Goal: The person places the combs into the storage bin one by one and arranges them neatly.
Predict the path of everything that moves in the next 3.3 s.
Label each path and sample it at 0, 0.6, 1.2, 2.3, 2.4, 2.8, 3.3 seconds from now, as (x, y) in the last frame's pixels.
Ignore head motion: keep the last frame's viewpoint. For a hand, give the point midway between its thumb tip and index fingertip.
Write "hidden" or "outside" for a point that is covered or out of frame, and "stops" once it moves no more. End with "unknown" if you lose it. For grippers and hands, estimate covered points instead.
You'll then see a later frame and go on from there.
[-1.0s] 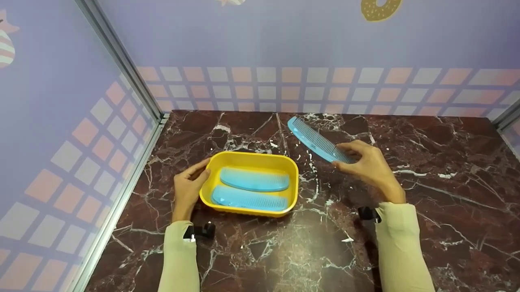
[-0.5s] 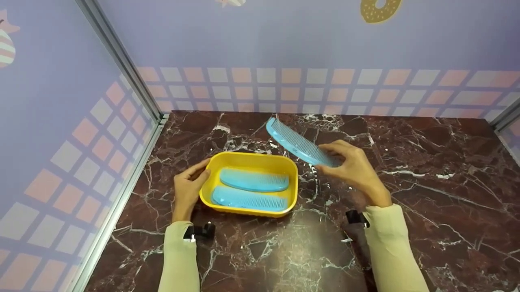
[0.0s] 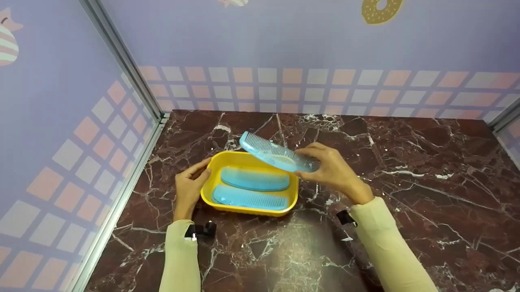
light blue plastic comb: (276, 154) (260, 167) (255, 173) stops
right hand: (293, 161) (276, 170) (268, 171) (270, 178) stops

